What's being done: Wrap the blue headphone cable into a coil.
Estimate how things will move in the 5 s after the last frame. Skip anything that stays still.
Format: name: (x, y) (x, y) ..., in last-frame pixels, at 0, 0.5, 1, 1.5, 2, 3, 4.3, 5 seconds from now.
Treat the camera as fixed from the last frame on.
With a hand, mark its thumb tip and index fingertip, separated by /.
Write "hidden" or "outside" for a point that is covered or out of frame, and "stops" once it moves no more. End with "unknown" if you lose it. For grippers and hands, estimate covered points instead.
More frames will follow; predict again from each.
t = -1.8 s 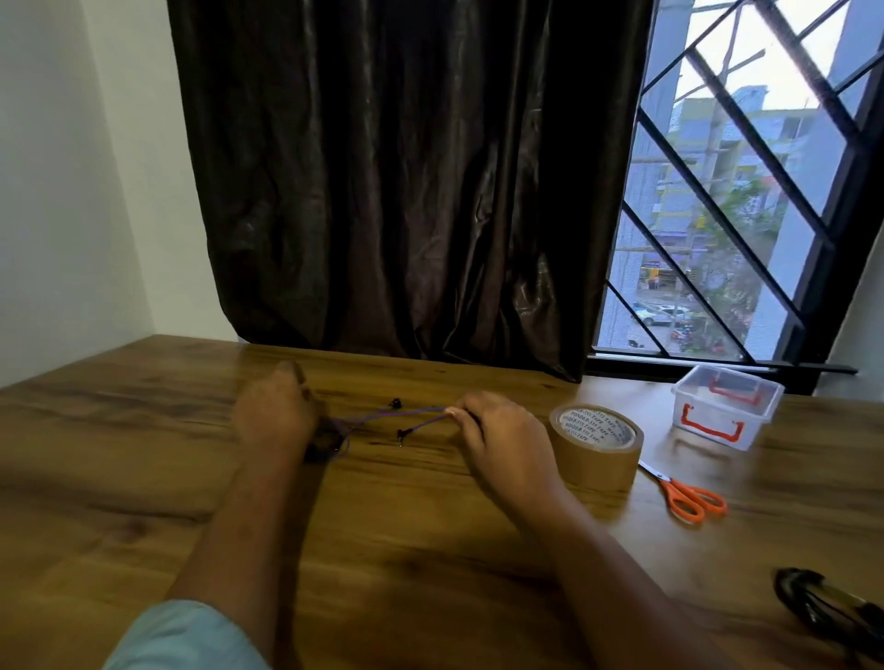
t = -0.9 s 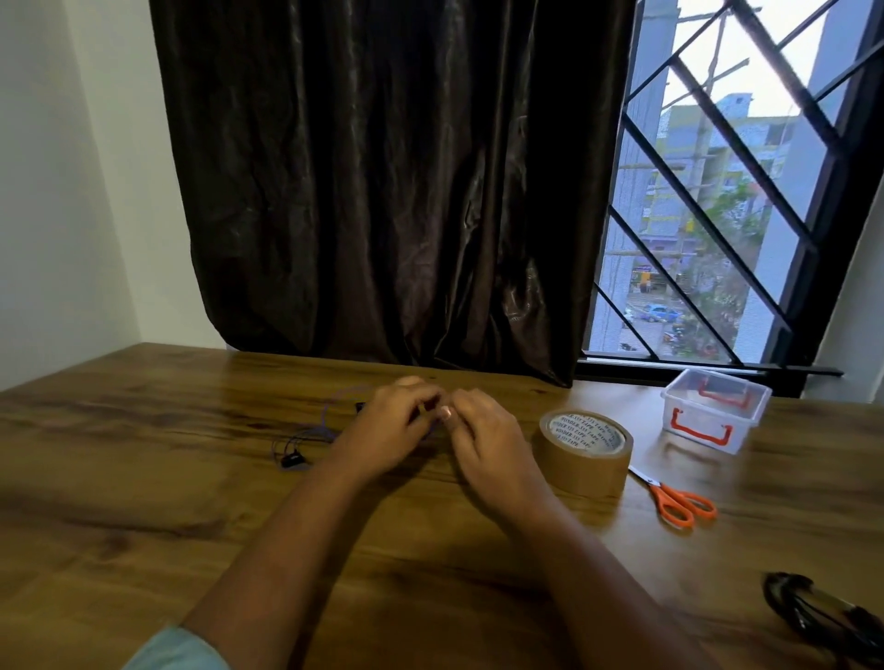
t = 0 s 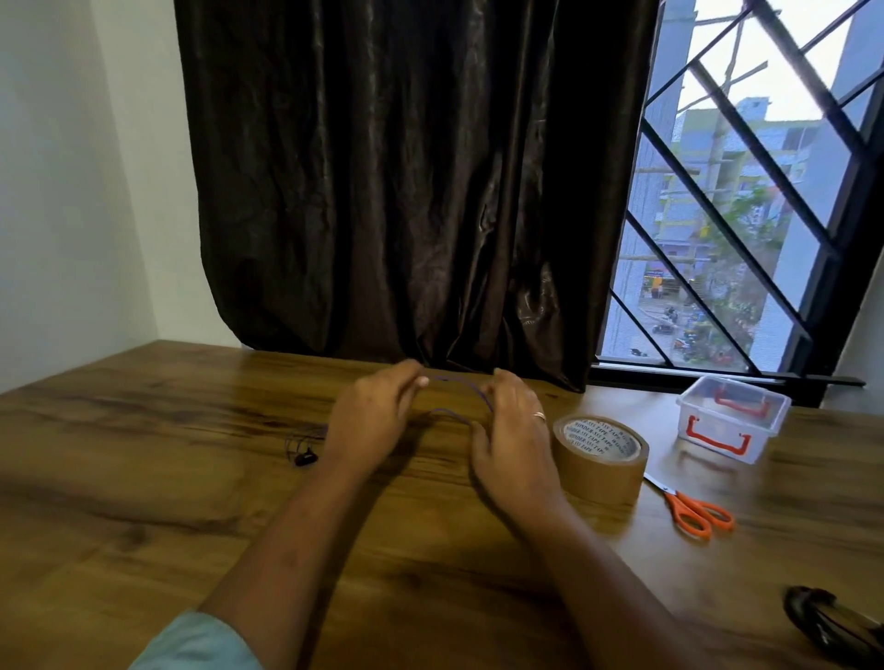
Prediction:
blue headphone cable: (439, 390) (446, 388) (402, 375) (437, 418) (453, 396) (472, 420) (464, 413) (405, 368)
left hand: (423, 377)/(419, 380) (425, 375)/(423, 389) (370, 331)/(385, 312) (430, 400)/(452, 377) (459, 385)/(500, 372) (470, 397)/(508, 399) (459, 388)/(498, 366) (417, 381)/(422, 341)
right hand: (481, 425)/(483, 385) (506, 391)/(496, 396) (440, 441)/(430, 437) (463, 413)/(462, 413) (498, 420)/(482, 405) (507, 388)/(505, 401) (497, 385)/(488, 401) (421, 436)/(417, 435)

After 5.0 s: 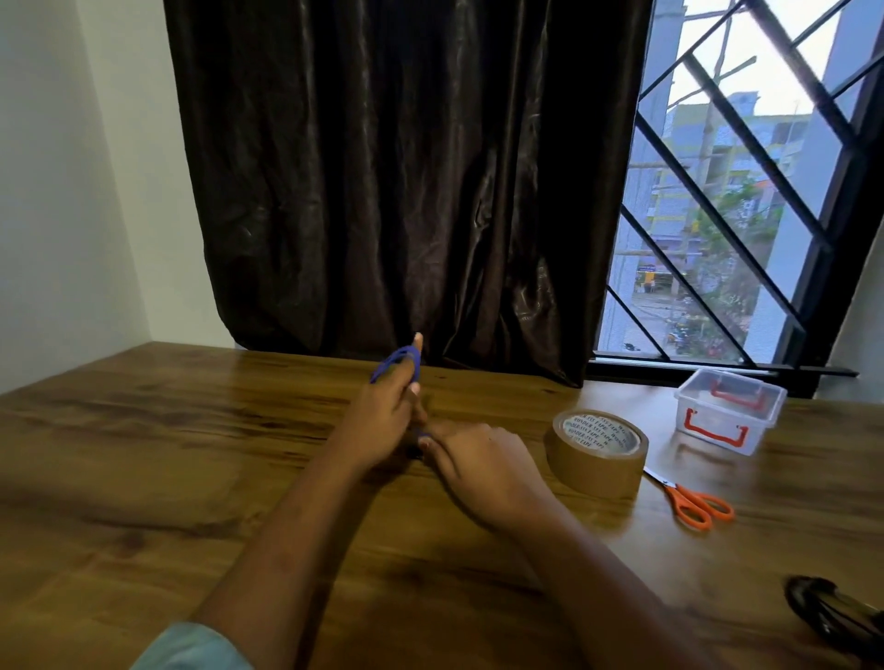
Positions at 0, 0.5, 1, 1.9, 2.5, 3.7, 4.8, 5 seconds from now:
blue headphone cable: (403, 366) (455, 420) (433, 366) (440, 438) (440, 435) (462, 438) (464, 468) (467, 471)
left hand: (416, 379)/(420, 339) (451, 410)/(486, 412) (427, 357)/(454, 335) (444, 414)/(470, 441) (440, 391)/(438, 412) (453, 393)/(464, 420) (457, 440)/(463, 437) (461, 447)/(464, 437)
right hand: (422, 434)/(417, 434) (482, 377)/(475, 381) (471, 403)/(460, 411) (461, 402)/(442, 401) (463, 400)/(438, 409) (448, 405)/(445, 424) (486, 437)/(484, 437) (488, 436)/(482, 434)

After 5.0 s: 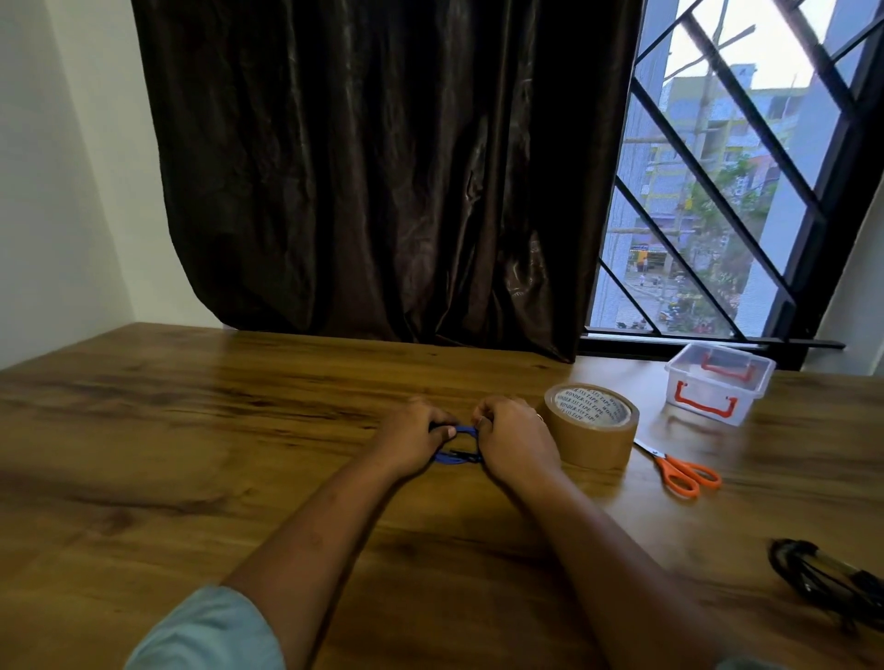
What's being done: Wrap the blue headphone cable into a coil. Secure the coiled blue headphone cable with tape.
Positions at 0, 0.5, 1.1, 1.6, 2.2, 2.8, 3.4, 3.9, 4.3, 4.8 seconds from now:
brown packing tape roll: (591, 424) (591, 424) (591, 424) (612, 432) (631, 424) (650, 404) (677, 391) (691, 389) (668, 385) (636, 401)
left hand: (453, 421)/(456, 412) (445, 391)/(451, 401) (505, 404)/(515, 409) (542, 451)/(548, 412) (603, 447)/(561, 408) (591, 396)/(548, 391) (606, 389)/(604, 371) (620, 392)/(615, 340) (642, 431)/(616, 331) (588, 384)/(578, 346)
right hand: (480, 411)/(474, 409) (480, 396)/(475, 397) (552, 399)/(559, 394) (627, 447)/(614, 406) (610, 437)/(604, 410) (591, 427)/(595, 362) (651, 410)/(638, 374) (630, 400)/(618, 417) (621, 407)/(614, 418) (622, 412)/(601, 405)

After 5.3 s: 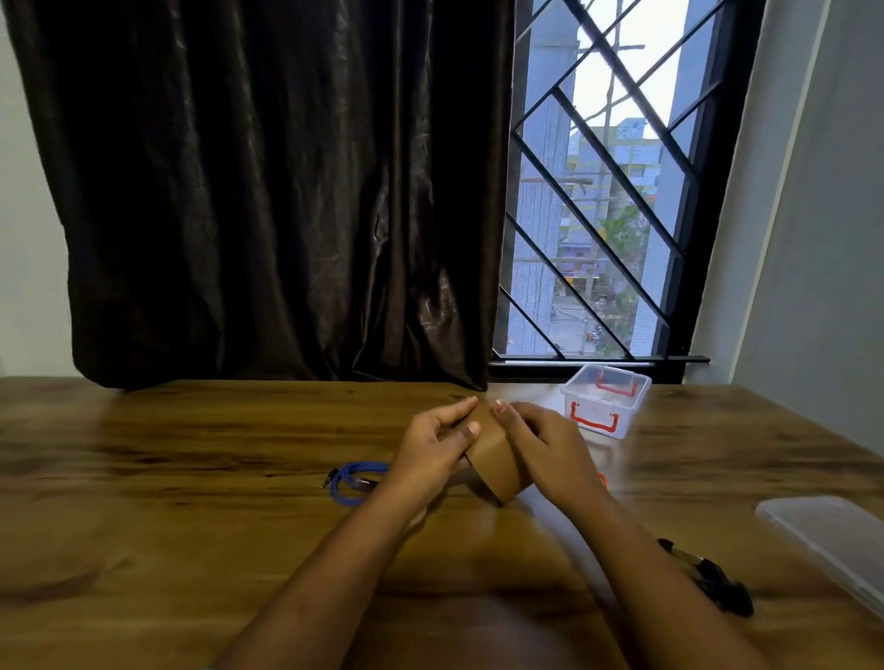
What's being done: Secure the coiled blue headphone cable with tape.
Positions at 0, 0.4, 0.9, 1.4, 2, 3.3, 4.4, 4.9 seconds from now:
brown packing tape roll: (495, 448) (487, 450) (485, 451) (488, 449) (490, 443) (489, 447) (521, 447) (503, 446)
left hand: (477, 423)/(475, 394) (473, 425)/(466, 402) (451, 429)/(464, 404) (469, 429)/(467, 400) (477, 423)/(475, 428) (470, 422)/(472, 427) (447, 425)/(444, 422) (444, 461)/(454, 454)
right hand: (494, 405)/(485, 421) (495, 410)/(474, 434) (496, 409)/(486, 442) (498, 411)/(482, 435) (501, 403)/(493, 434) (499, 407)/(481, 419) (518, 410)/(529, 447) (507, 437)/(502, 442)

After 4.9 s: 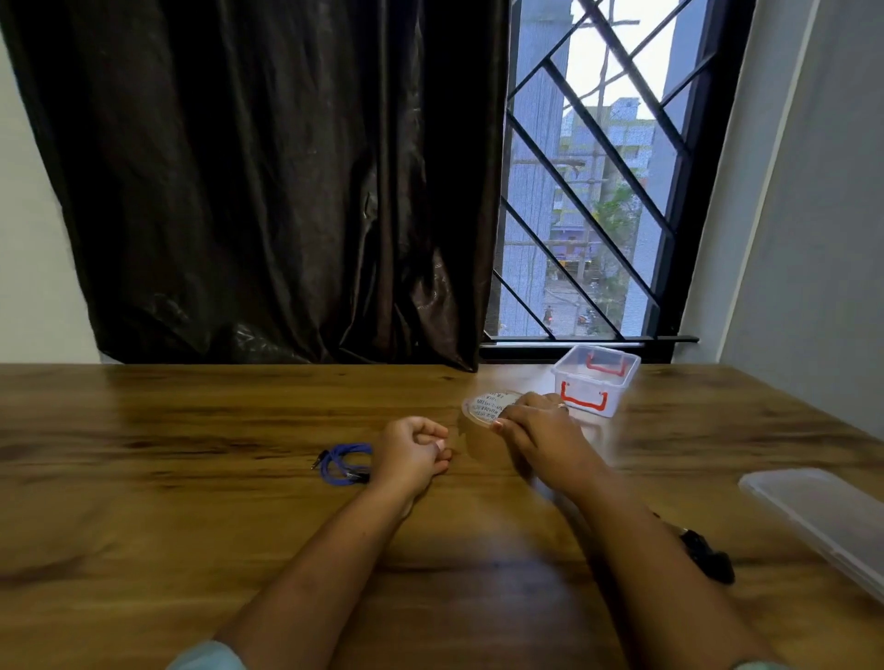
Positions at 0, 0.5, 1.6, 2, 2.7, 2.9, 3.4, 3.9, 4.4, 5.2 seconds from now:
orange-handled scissors: hidden (548, 462) (541, 484) (532, 517) (502, 495) (497, 492) (497, 486) (502, 487) (506, 531) (487, 539)
small piece of brown tape: hidden hidden hidden hidden hidden hidden hidden hidden (462, 450) (465, 423)
left hand: (435, 441)/(445, 434) (450, 450)/(459, 442) (465, 459)/(486, 458) (465, 450)/(483, 447) (475, 445)/(479, 448) (479, 451)/(483, 456) (482, 451)/(484, 456) (474, 443)/(486, 445) (454, 440)/(484, 435) (471, 441)/(491, 422)
right hand: (498, 416)/(492, 421) (554, 453)/(564, 437) (561, 513)/(558, 503) (543, 523)/(541, 512) (496, 510)/(516, 496) (491, 506)/(517, 495) (496, 497)/(512, 486) (505, 489)/(515, 490) (508, 551)/(516, 506) (510, 450)/(484, 419)

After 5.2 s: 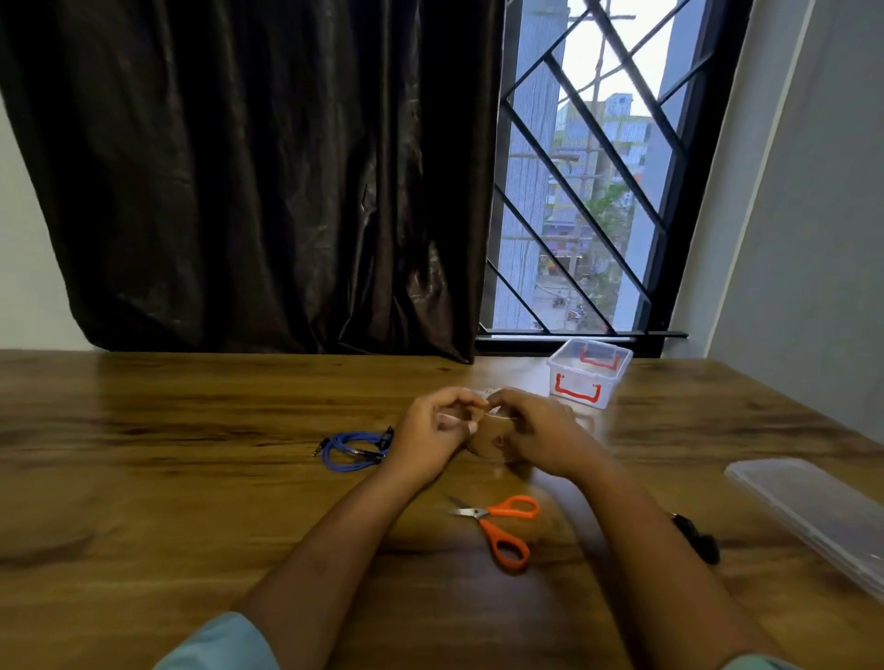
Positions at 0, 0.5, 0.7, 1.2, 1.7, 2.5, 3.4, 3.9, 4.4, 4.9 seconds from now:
blue headphone cable: (354, 449) (354, 449) (354, 449) (354, 449) (354, 449) (368, 451) (381, 420) stops
small piece of brown tape: (466, 412) (482, 392) (475, 391) (459, 371) (420, 397) (380, 409) (389, 399) (390, 404) (393, 405) (390, 396)
left hand: (470, 429)/(491, 410) (468, 411)/(493, 382) (463, 412)/(484, 377) (438, 388)/(458, 365) (345, 370)/(361, 329) (354, 427)/(352, 431) (379, 401)/(393, 403) (378, 409)/(399, 401) (396, 404)/(404, 403) (384, 390)/(388, 389)
right hand: (508, 438)/(483, 408) (511, 421)/(492, 394) (509, 428)/(487, 404) (457, 371)/(452, 364) (417, 391)/(412, 384) (371, 406)/(365, 399) (399, 403)/(383, 387) (408, 405)/(388, 395) (410, 403)/(391, 392) (399, 401)/(385, 381)

